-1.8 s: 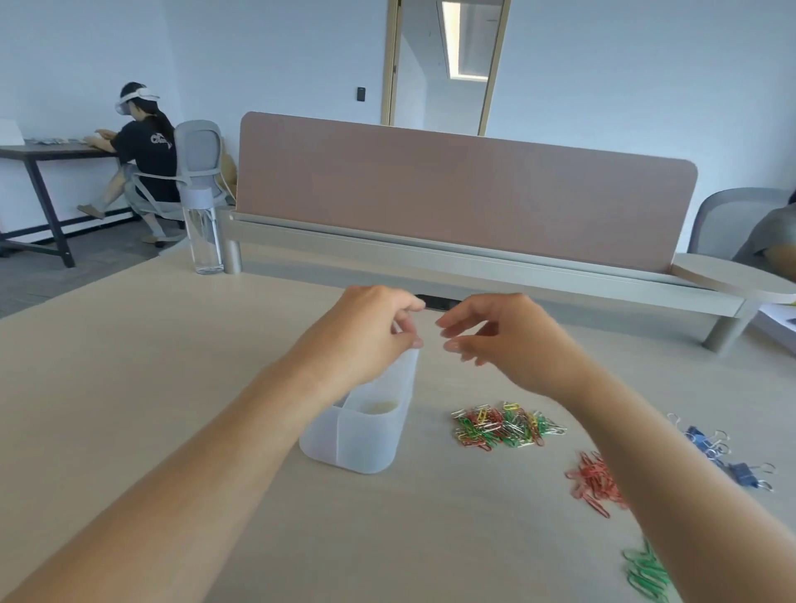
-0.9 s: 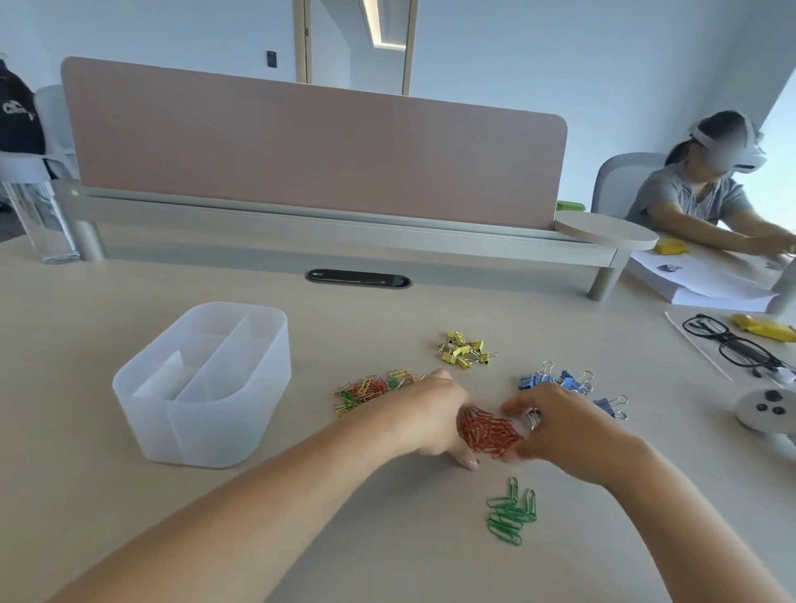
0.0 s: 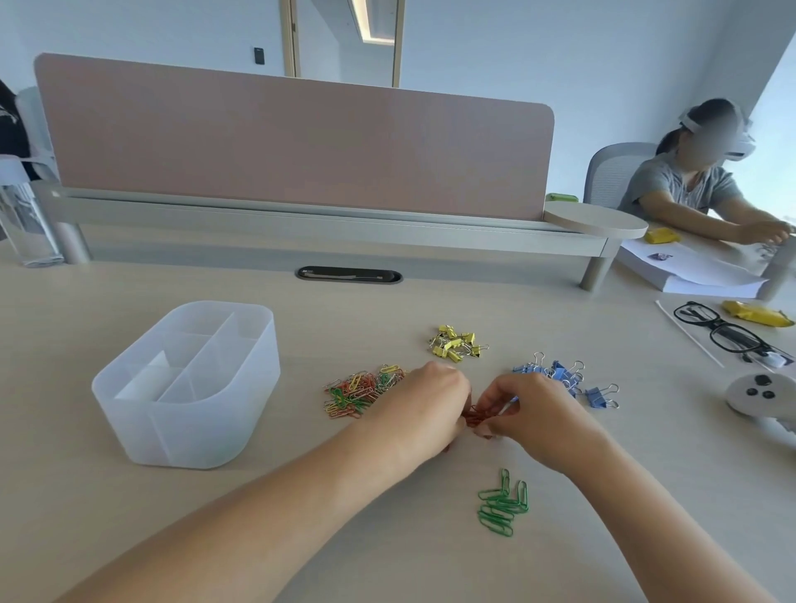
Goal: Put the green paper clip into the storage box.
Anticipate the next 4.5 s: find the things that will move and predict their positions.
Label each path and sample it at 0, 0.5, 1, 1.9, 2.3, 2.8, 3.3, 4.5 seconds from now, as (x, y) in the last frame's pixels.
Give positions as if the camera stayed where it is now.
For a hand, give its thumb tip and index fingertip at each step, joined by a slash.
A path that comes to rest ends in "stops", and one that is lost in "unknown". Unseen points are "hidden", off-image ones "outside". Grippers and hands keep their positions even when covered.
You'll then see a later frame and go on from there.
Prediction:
bunch of red paper clips: (470, 416) (455, 419) (451, 416) (339, 346) (57, 346) (83, 394) hidden hidden
bunch of red paper clips: (483, 420) (475, 425) (467, 420) (426, 356) (188, 320) (87, 340) (26, 378) hidden
left hand: (455, 410)/(459, 410) (427, 407)/(429, 411) (415, 391)/(425, 404) (374, 354)/(369, 354) (155, 343)/(153, 346) (146, 392)/(156, 388) (121, 380)/(119, 355) (382, 387)/(414, 374)
right hand: (480, 431)/(480, 417) (481, 422)/(478, 421) (476, 403)/(463, 402) (439, 351)/(440, 358) (275, 324)/(282, 333) (198, 339)/(202, 344) (136, 373)/(141, 370) (459, 383)/(434, 376)

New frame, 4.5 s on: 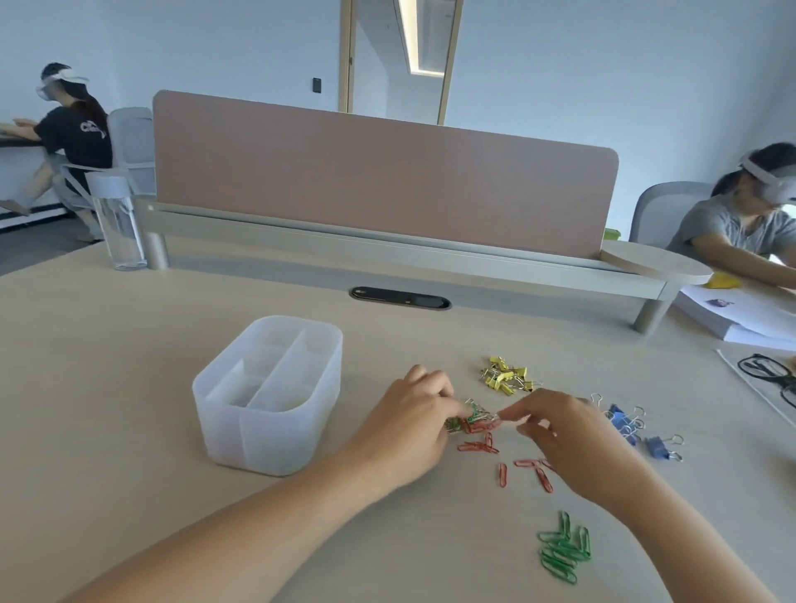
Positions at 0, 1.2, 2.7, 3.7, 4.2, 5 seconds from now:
small bunch of red paper clips: (479, 438) (479, 438) (499, 466) (503, 472) (507, 472) (496, 465)
small bunch of red paper clips: (537, 470) (537, 470) (512, 461) (525, 472) (520, 474) (514, 478)
left hand: (442, 414)/(474, 405) (456, 432)/(494, 412) (489, 470)/(484, 469) (526, 511)/(511, 441) (521, 476)/(522, 460) (485, 472)/(478, 474)
right hand: (519, 419)/(494, 409) (548, 435)/(508, 435) (522, 443)/(514, 443) (519, 500)/(515, 459) (516, 487)/(518, 462) (525, 475)/(521, 473)

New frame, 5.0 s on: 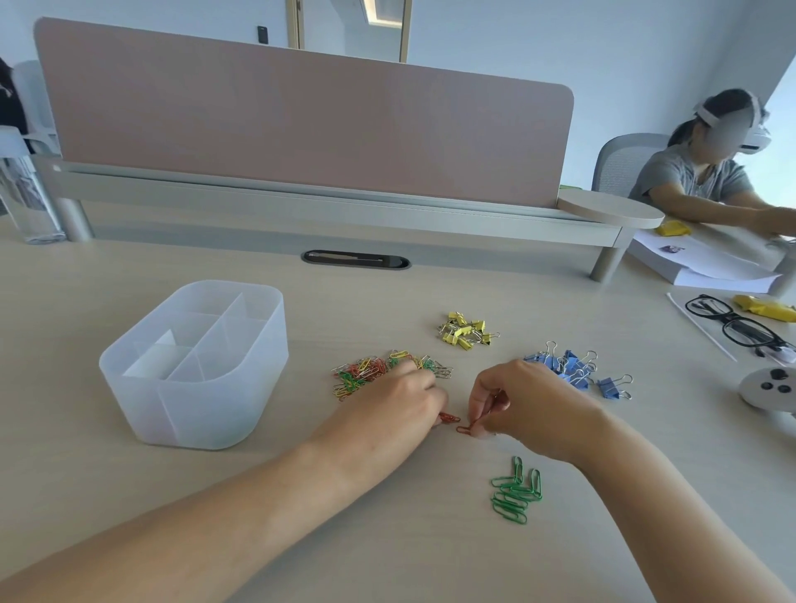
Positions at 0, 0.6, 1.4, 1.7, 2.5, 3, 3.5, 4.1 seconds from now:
small bunch of red paper clips: (448, 418) (442, 414) (412, 413) (345, 348) (166, 370) hidden hidden hidden
small bunch of red paper clips: (466, 429) (463, 427) (439, 419) (381, 352) (143, 318) (143, 356) hidden hidden
left hand: (439, 426)/(431, 428) (380, 436)/(399, 434) (394, 388)/(406, 392) (332, 334)/(334, 336) (157, 348)/(167, 352) (132, 344)/(120, 358) (332, 330)/(336, 316) (356, 393)/(348, 397)
right hand: (478, 425)/(472, 423) (493, 402)/(461, 400) (451, 402)/(436, 409) (388, 347)/(383, 350) (149, 320)/(140, 320) (149, 339)/(139, 351) (337, 355)/(332, 349) (393, 432)/(382, 399)

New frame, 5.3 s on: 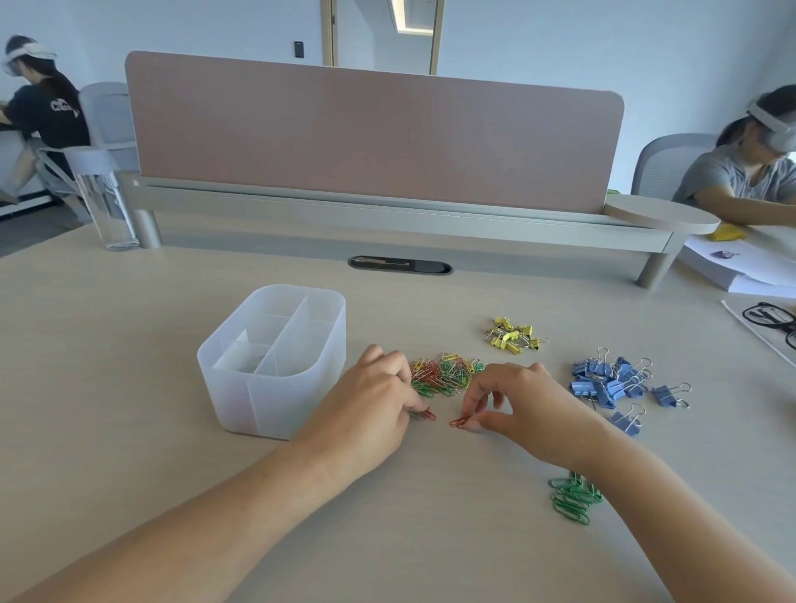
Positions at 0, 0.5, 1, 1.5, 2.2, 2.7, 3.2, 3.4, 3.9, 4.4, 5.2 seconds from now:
few red paper clips: (425, 414) (430, 420) (440, 420) (441, 422) (447, 409) (430, 381) (400, 431) (387, 439) (370, 443) (368, 441) (254, 324)
pair of red paper clips: (459, 423) (457, 422) (460, 421) (460, 422) (459, 410) (444, 453) (405, 511) (401, 509) (393, 496) (399, 491) (302, 329)
left hand: (404, 398)/(439, 402) (436, 399)/(441, 402) (443, 413)/(451, 401) (443, 412)/(439, 409) (443, 405)/(448, 406) (424, 384)/(429, 383) (406, 421)/(407, 420) (388, 426)/(392, 428) (368, 432)/(375, 434) (370, 428)/(376, 431) (269, 320)/(271, 317)
right hand: (459, 421)/(462, 415) (467, 419)/(463, 416) (475, 415)/(464, 411) (473, 402)/(456, 400) (473, 409)/(467, 412) (451, 456)/(451, 456) (406, 537)/(412, 498) (410, 510)/(408, 499) (400, 494)/(392, 489) (398, 495)/(401, 496) (294, 335)/(306, 338)

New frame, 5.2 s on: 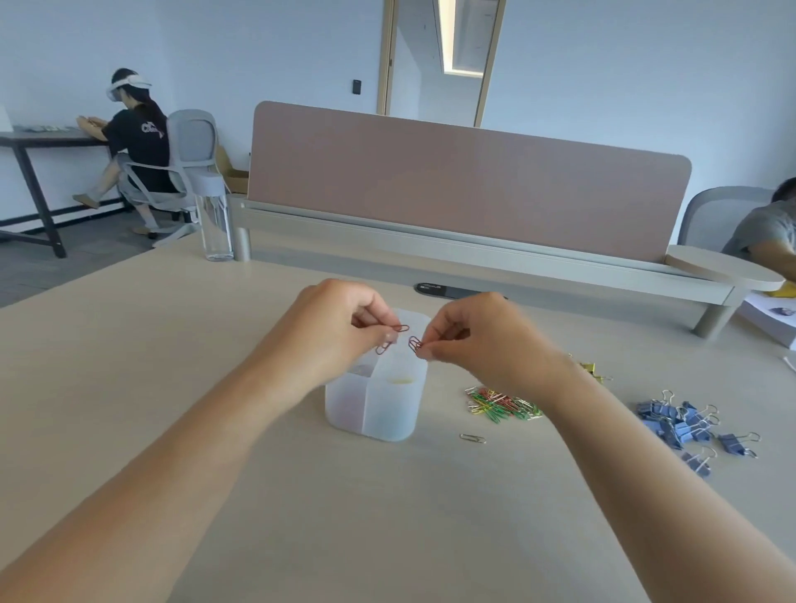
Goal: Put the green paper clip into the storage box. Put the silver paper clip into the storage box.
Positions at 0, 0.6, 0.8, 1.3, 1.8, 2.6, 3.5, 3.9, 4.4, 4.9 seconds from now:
few red paper clips: (392, 337) (346, 360) hidden hidden hidden hidden hidden hidden hidden hidden
pair of red paper clips: (415, 344) (355, 362) hidden hidden hidden hidden hidden hidden hidden hidden
bunch of green paper clips: (651, 524) (651, 524) (651, 524) (651, 524) (658, 526) (672, 518) (608, 474) (574, 458) (585, 470) (587, 443)
bunch of green paper clips: (661, 511) (661, 511) (661, 511) (661, 511) (670, 514) (672, 507) (651, 489) (656, 503) (646, 498) (601, 465)
left hand: (395, 335)/(399, 332) (336, 352)/(348, 359) (341, 348)/(353, 356) (508, 348)/(515, 304) (649, 508)/(637, 485) (659, 504)/(651, 494) (559, 470)/(577, 471) (521, 479)/(550, 471) (564, 461)/(561, 462) (571, 433)/(568, 436)
right hand: (415, 349)/(425, 352) (363, 359)/(359, 361) (362, 361)/(351, 365) (514, 370)/(512, 358) (687, 508)/(644, 500) (672, 508)/(671, 504) (664, 479)/(644, 477) (681, 499)/(654, 494) (673, 481)/(638, 490) (607, 456)/(595, 462)

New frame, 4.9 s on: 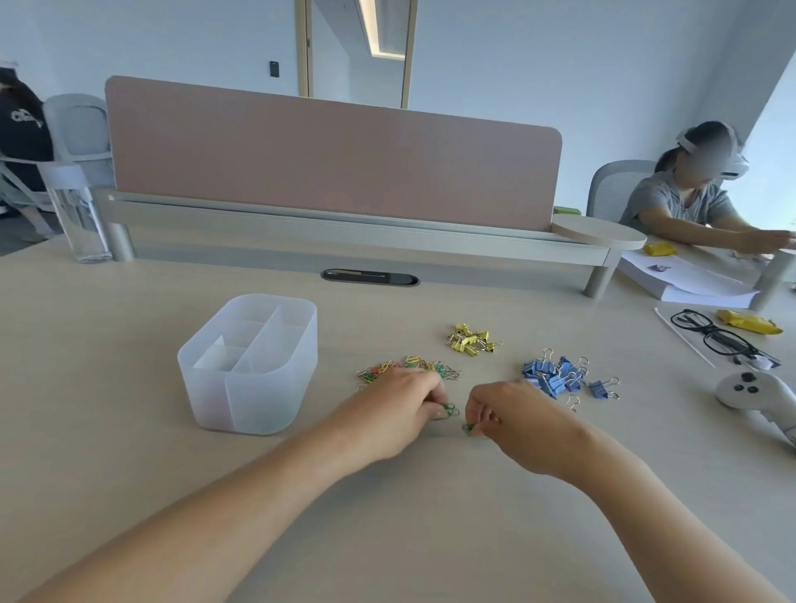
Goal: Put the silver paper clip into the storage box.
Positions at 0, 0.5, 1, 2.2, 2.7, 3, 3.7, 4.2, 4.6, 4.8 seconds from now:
bunch of green paper clips: (450, 409) (287, 314) (228, 331) hidden hidden hidden hidden hidden hidden hidden
bunch of green paper clips: (469, 428) (325, 320) (238, 348) hidden hidden hidden hidden hidden hidden hidden
left hand: (445, 401)/(443, 404) (303, 315)/(299, 322) (251, 339)/(252, 340) (283, 304)/(298, 277) (348, 404)/(367, 361) (379, 405)/(392, 411) (379, 395)/(424, 386) (381, 402)/(422, 404) (380, 404)/(418, 386) (375, 400)/(415, 384)
right hand: (480, 418)/(468, 426) (342, 320)/(343, 322) (267, 356)/(267, 356) (356, 308)/(331, 298) (461, 383)/(432, 362) (469, 397)/(439, 377) (497, 400)/(440, 386) (491, 410)/(429, 401) (489, 413)/(431, 411) (488, 409)/(434, 397)

